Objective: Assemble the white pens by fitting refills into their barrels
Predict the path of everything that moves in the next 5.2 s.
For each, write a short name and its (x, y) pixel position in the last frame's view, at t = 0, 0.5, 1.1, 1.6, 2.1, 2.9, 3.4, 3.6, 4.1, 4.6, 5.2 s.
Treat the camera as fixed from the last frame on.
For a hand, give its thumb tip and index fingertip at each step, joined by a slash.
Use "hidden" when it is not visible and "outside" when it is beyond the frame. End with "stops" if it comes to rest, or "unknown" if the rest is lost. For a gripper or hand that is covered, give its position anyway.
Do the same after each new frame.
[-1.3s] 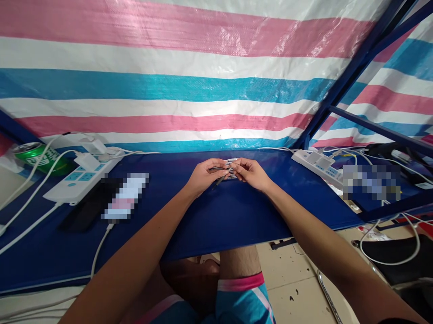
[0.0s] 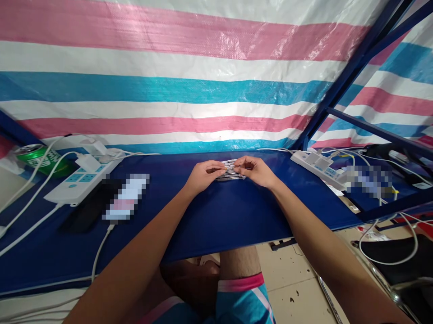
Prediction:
left hand: (227, 173)/(225, 168) (228, 174)/(226, 169) (229, 175)/(227, 168) (222, 166)/(221, 163) (221, 164)/(220, 161) (219, 163)/(218, 162) (220, 164)/(218, 161) (224, 167)/(223, 163) (226, 169)/(225, 163) (227, 172)/(225, 168) (228, 173)/(226, 169)
right hand: (235, 171)/(235, 167) (235, 173)/(234, 170) (234, 175)/(235, 173) (240, 165)/(241, 159) (241, 162)/(243, 159) (242, 161)/(244, 159) (241, 163)/(242, 161) (238, 166)/(239, 164) (237, 168)/(238, 163) (235, 169)/(237, 164) (235, 171)/(235, 171)

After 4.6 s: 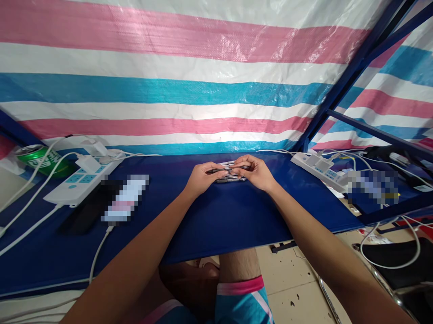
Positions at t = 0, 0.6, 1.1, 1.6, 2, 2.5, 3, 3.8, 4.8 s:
left hand: (227, 174)/(225, 170) (228, 175)/(226, 171) (227, 175)/(226, 170) (230, 181)/(228, 178) (231, 187)/(226, 163) (230, 182)/(225, 166) (229, 181)/(225, 166) (228, 178)/(225, 165) (231, 174)/(233, 164)
right hand: (235, 170)/(236, 166) (235, 172)/(234, 173) (235, 172)/(233, 172) (234, 177)/(237, 182) (238, 168)/(235, 164) (237, 164)/(233, 159) (233, 166)/(229, 160) (226, 172)/(227, 161) (228, 176)/(227, 160)

